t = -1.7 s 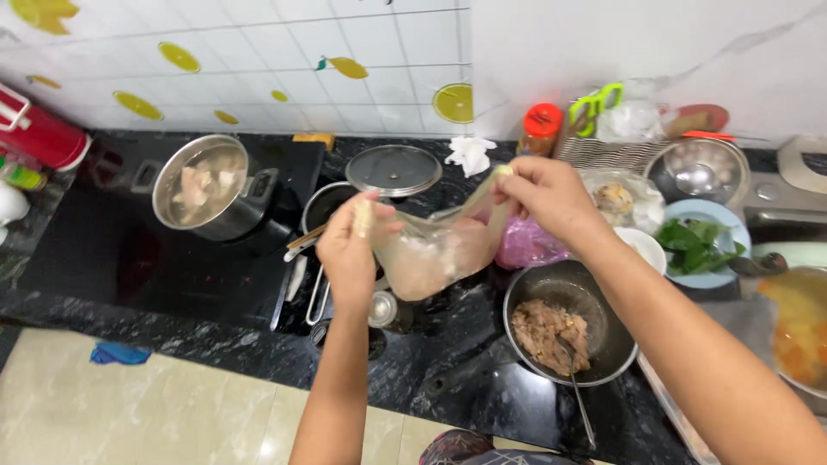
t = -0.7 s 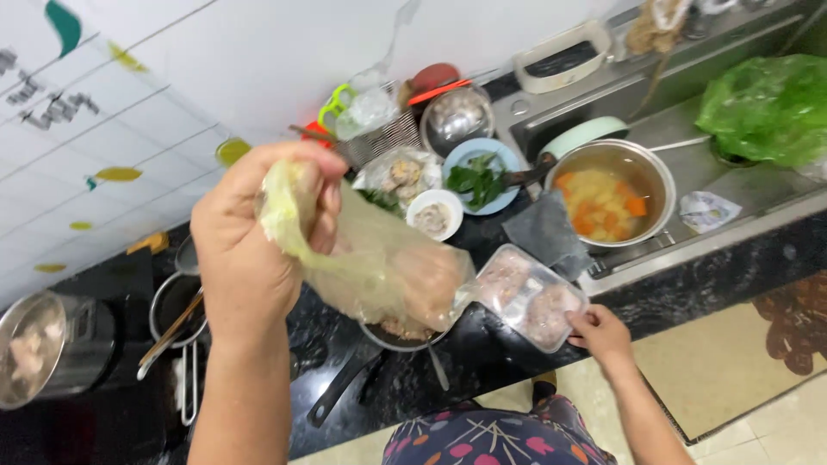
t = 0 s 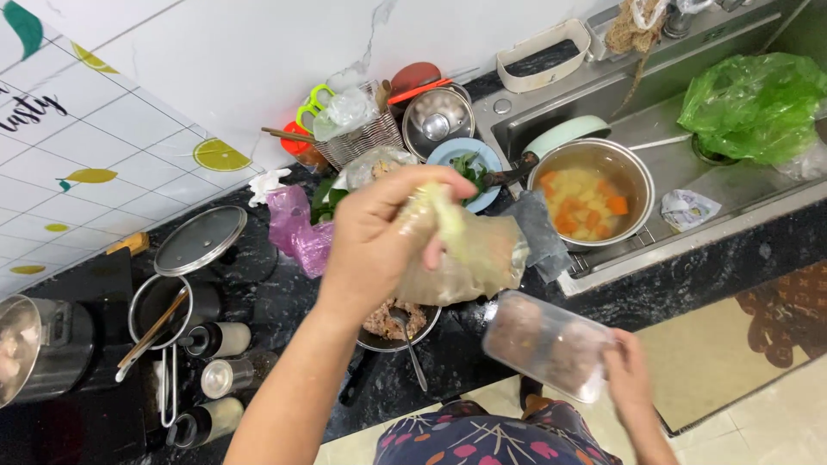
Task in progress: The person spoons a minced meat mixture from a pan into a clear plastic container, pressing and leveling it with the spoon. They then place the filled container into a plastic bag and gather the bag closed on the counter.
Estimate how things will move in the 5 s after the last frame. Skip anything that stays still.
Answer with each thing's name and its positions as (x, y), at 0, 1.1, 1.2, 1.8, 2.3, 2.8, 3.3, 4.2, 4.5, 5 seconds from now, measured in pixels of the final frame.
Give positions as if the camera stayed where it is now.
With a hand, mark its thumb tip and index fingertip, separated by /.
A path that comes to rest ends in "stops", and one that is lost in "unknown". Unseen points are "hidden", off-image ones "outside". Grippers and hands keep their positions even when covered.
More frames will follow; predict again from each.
translucent yellowish plastic bag: (465, 254) (470, 298) (438, 296) (474, 288) (492, 293) (493, 284) (499, 282) (510, 295) (518, 300) (513, 294)
clear plastic container of minced meat: (548, 345) (654, 304) (568, 276) (515, 298) (511, 296) (525, 295) (517, 290) (501, 300) stops
left hand: (440, 203)/(462, 189) (442, 299)/(443, 257) (433, 289)/(435, 251) (449, 277)/(453, 236) (482, 289)/(500, 258) (517, 338)/(523, 251) (510, 317)/(514, 253) (535, 352)/(546, 281) (541, 361)/(540, 291) (524, 353)/(521, 287)
right hand: (608, 350)/(609, 337) (727, 258)/(719, 242) (647, 232)/(646, 211) (522, 270)/(525, 247) (543, 268)/(541, 254) (536, 291)/(532, 267) (524, 310)/(543, 271) (588, 325)/(590, 318) (614, 314)/(610, 313) (583, 315)/(587, 298)

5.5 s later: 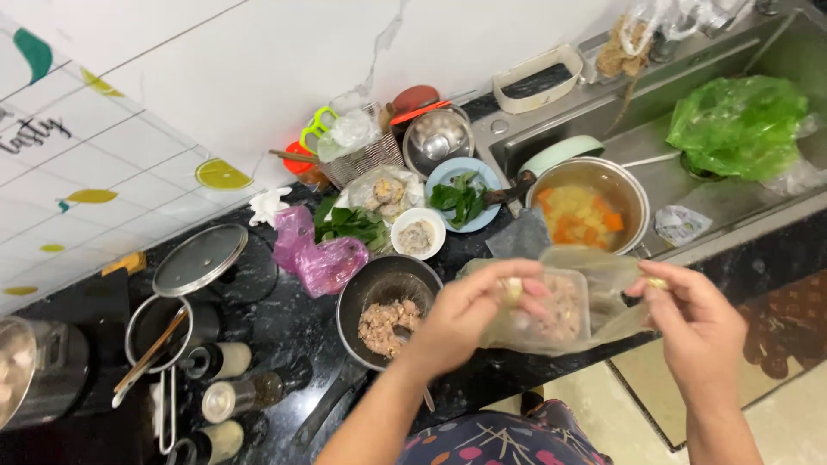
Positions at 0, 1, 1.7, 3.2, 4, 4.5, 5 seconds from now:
translucent yellowish plastic bag: (549, 304) (515, 303) (530, 311) (532, 337) (541, 329) (528, 326) (529, 322)
clear plastic container of minced meat: (540, 307) (510, 316) (530, 313) (529, 341) (541, 329) (528, 326) (529, 322)
left hand: (500, 294)/(531, 271) (456, 288)/(469, 263) (510, 307)/(522, 262) (522, 307)/(524, 328) (518, 325)/(519, 333) (488, 307)/(494, 317) (492, 293)/(485, 311)
right hand: (642, 292)/(636, 265) (499, 289)/(474, 277) (560, 291)/(536, 267) (524, 273)/(513, 265) (561, 362)/(549, 353) (571, 349)/(552, 347) (570, 349)/(553, 355)

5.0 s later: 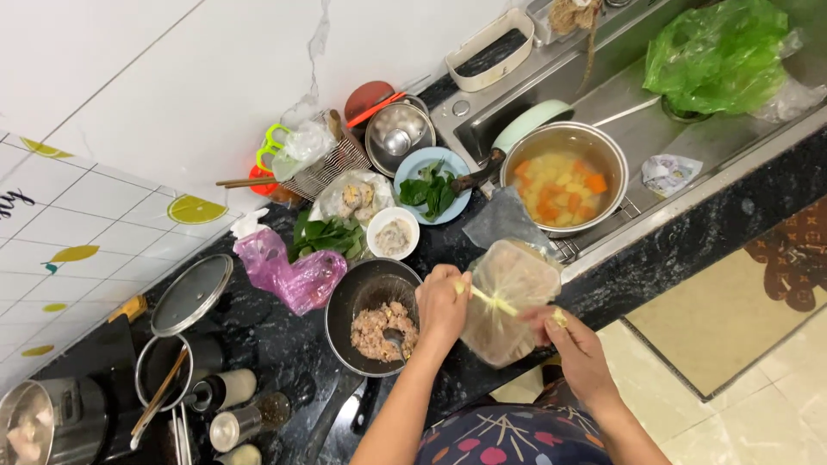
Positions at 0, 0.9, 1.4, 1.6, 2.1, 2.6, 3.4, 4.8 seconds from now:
translucent yellowish plastic bag: (510, 302) (514, 304) (516, 303) (519, 299) (519, 304) (518, 299) (515, 300) (479, 304)
clear plastic container of minced meat: (510, 302) (514, 304) (516, 303) (519, 299) (519, 304) (518, 299) (515, 300) (479, 307)
left hand: (469, 280)/(466, 299) (498, 316)/(500, 318) (510, 306)/(512, 309) (512, 303)/(514, 297) (515, 305)/(518, 297) (504, 297)/(503, 287) (497, 285)/(494, 286) (451, 310)/(456, 296)
right hand: (554, 323)/(540, 332) (557, 269)/(544, 282) (524, 307)/(514, 289) (533, 301)/(523, 288) (524, 302)/(521, 294) (512, 305)/(522, 298) (516, 346)/(516, 338) (589, 302)/(577, 288)

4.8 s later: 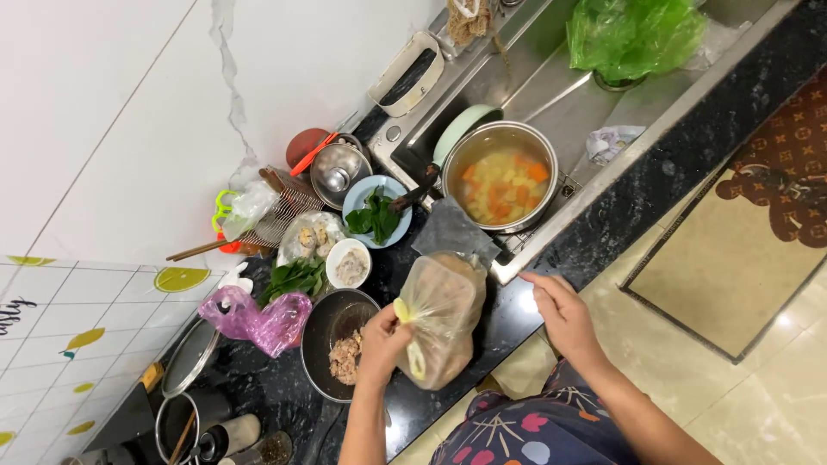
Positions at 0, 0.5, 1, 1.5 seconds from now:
translucent yellowish plastic bag: (439, 316) (435, 318) (440, 323) (426, 305)
clear plastic container of minced meat: (439, 319) (432, 321) (436, 326) (424, 307)
left hand: (412, 327)/(417, 313) (395, 331)/(402, 316) (402, 329)/(407, 313) (400, 309)/(403, 296)
right hand: (537, 293)/(524, 282) (512, 315)/(493, 293) (523, 302)/(502, 276) (503, 352)/(477, 333)

